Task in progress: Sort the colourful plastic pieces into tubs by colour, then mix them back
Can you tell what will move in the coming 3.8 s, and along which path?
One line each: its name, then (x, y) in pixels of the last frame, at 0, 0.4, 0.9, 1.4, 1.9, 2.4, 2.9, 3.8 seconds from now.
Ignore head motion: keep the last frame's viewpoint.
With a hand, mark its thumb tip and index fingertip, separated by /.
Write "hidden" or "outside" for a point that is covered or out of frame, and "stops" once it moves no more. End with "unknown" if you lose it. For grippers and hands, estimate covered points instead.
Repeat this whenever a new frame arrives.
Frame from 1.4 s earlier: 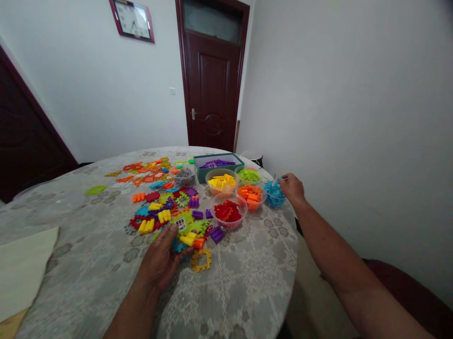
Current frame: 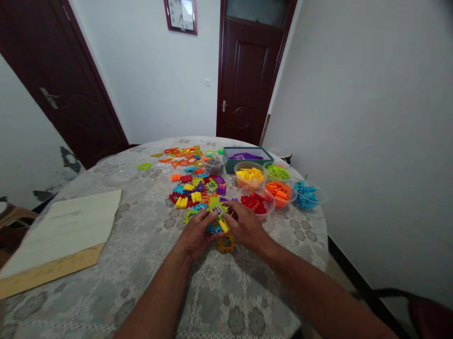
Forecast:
lime green window piece: (217, 206) (231, 202) (278, 169) hidden hidden hidden hidden hidden
yellow ridged block: (223, 225) (227, 226) (223, 222) (224, 218) (251, 168) hidden hidden hidden
blue toothed frame piece: (214, 227) (215, 217) (211, 215) (212, 215) (212, 217) (220, 215) (223, 207) (304, 185)
left hand: (221, 213)/(220, 209) (227, 222)/(222, 210) (222, 217)/(216, 206) (222, 216)/(216, 205) (214, 219)/(211, 203) (220, 215)/(217, 206) (212, 214)/(208, 203) (205, 208)/(202, 204)
right hand: (225, 216)/(222, 206) (235, 209)/(236, 208) (284, 165)/(285, 163) (226, 226)/(222, 217) (254, 170)/(251, 166) (228, 203)/(225, 201) (234, 212)/(231, 208) (312, 181)/(312, 176)

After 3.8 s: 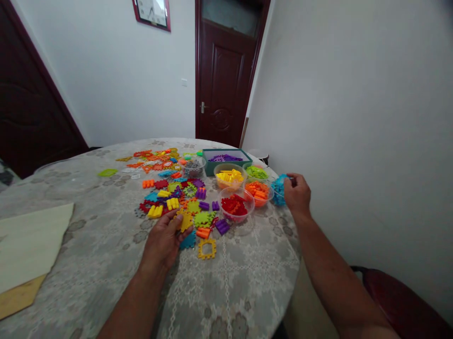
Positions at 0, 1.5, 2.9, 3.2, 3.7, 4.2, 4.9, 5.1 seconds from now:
yellow toothed plate: (185, 220) (227, 223) (230, 175) hidden hidden hidden hidden hidden
yellow toothed square frame: (207, 249) (207, 249) (199, 231) (199, 231) (230, 173) (232, 169) hidden hidden
blue toothed plate: (188, 240) (188, 240) (188, 240) (188, 240) (188, 240) (188, 240) (178, 234) (175, 233)
left hand: (183, 216)/(180, 212) (202, 222)/(198, 221) (205, 233)/(204, 236) (204, 230)/(203, 230) (194, 226)/(192, 216) (196, 235)/(184, 217) (178, 230)/(184, 213) (177, 228)/(182, 212)
right hand: (287, 180)/(286, 176) (236, 221)/(232, 211) unknown

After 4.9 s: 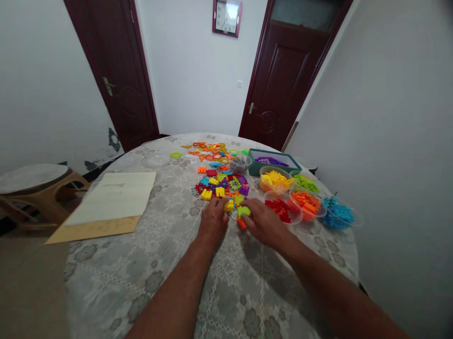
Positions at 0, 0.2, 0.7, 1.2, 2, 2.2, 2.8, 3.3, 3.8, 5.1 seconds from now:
blue toothed plate: (226, 217) (224, 215) (219, 209) (230, 214) (260, 194) (292, 190) (345, 211) (342, 209) (342, 209) hidden
lime green toothed frame: hidden hidden (210, 199) (221, 203) (224, 202) (226, 201) (229, 203) (233, 204) (251, 211) hidden
left hand: (222, 214)/(229, 201) (222, 211)/(229, 199) (218, 197)/(214, 193) (231, 202)/(223, 197) (225, 200)/(222, 195) (225, 200)/(222, 196) (227, 203)/(224, 197) (232, 204)/(227, 199) (247, 218)/(244, 214) (230, 208)/(221, 193)
right hand: (245, 214)/(239, 206) (238, 217)/(232, 208) (242, 217)/(235, 208) (236, 218)/(235, 205) (263, 200)/(262, 198) (294, 195)/(294, 188) (363, 213)/(366, 209) (353, 209)/(349, 204) (254, 220)/(249, 216) (261, 179)/(255, 178)

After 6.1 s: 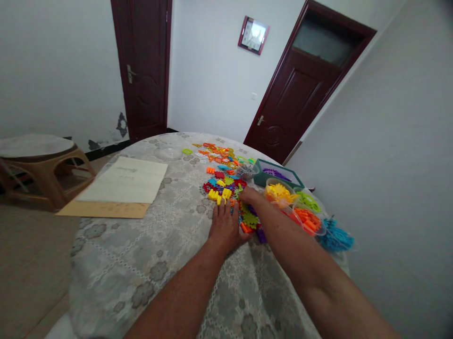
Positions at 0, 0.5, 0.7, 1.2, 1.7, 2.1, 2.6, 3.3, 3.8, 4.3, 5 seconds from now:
lime green toothed frame: hidden hidden hidden hidden hidden hidden (238, 209) (244, 203) (240, 213) (238, 207) (312, 184)
lime green toothed plate: (250, 219) (250, 237) (250, 244) (251, 241) (251, 238) stops
left hand: (251, 234)/(237, 203) (241, 228)/(238, 203) (240, 227)/(239, 204) (235, 226)/(241, 209) (232, 219)/(239, 206) (233, 218)/(239, 211) (233, 216)/(234, 215) (242, 201)/(236, 204) (244, 205)/(241, 203) (239, 201)/(231, 199) (238, 198)/(230, 195)
right hand: (236, 194)/(239, 189) (239, 206)/(240, 208) (239, 209)/(237, 212) (244, 208)/(242, 203) (241, 208)/(238, 213) (241, 204)/(236, 214) (250, 200)/(244, 212) (253, 200)/(243, 200) (247, 205)/(244, 204) (244, 205)/(243, 203) (319, 188)/(317, 184)

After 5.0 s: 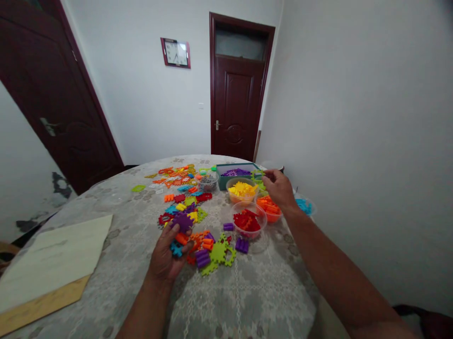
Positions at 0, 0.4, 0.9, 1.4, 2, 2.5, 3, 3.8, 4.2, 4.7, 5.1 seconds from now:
purple toothed plate: (183, 221) (186, 222) (200, 228) (206, 232) (233, 205) (236, 174) hidden hidden hidden hidden hidden
blue ridged block: (176, 250) (178, 251) (188, 255) (191, 259) (184, 250) (185, 246) (192, 243) (266, 211) (302, 192) hidden hidden
orange ridged block: (182, 239) (184, 241) (193, 245) (197, 249) (190, 242) (192, 239) (195, 235) (199, 228) (200, 227) (203, 227) (205, 229)
left hand: (183, 226)/(178, 225) (186, 227)/(181, 226) (196, 231)/(192, 229) (204, 233)/(204, 232) (189, 225)/(194, 229) (183, 224)/(193, 227) (186, 228)/(194, 227) (201, 232)/(197, 220) (200, 229)/(198, 222) (202, 230)/(198, 225) (205, 231)/(200, 227)
right hand: (263, 177)/(262, 174) (270, 178)/(271, 179) (256, 186)/(255, 187) (215, 236)/(211, 229) (241, 204)/(238, 201) (239, 175)/(238, 173) (194, 251)/(189, 239) (272, 215)/(267, 210) (309, 195)/(306, 192) (306, 193)/(304, 189) (282, 197)/(278, 195)

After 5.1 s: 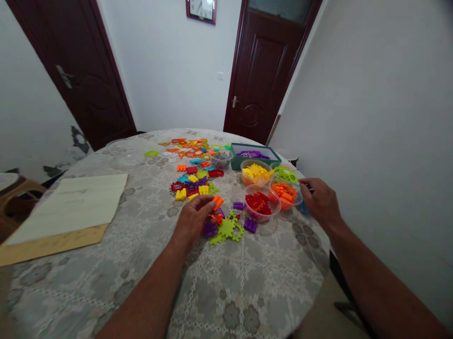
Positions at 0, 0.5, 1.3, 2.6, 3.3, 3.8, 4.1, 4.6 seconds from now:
orange ridged block: (217, 202) (238, 211) (293, 198) hidden hidden hidden hidden hidden
purple ridged block: (251, 225) (251, 225) (251, 225) (251, 225) (248, 227) (227, 219) (227, 218) (225, 215)
lime green toothed plate: (226, 228) (226, 228) (226, 228) (226, 228) (226, 228) (219, 230) (217, 226) (217, 224)
left hand: (217, 204)/(212, 200) (229, 215)/(222, 215) (189, 197)/(187, 192) (208, 210)/(204, 202) (219, 216)/(219, 207) (223, 249)/(224, 210) (222, 242)/(222, 212) (221, 238)/(221, 208)
right hand: (302, 186)/(297, 184) (245, 214)/(240, 205) (305, 200)/(298, 198) (261, 219)/(254, 215) (252, 233)/(246, 223) (231, 225)/(225, 216) (237, 217)/(231, 201) (235, 219)/(232, 215)

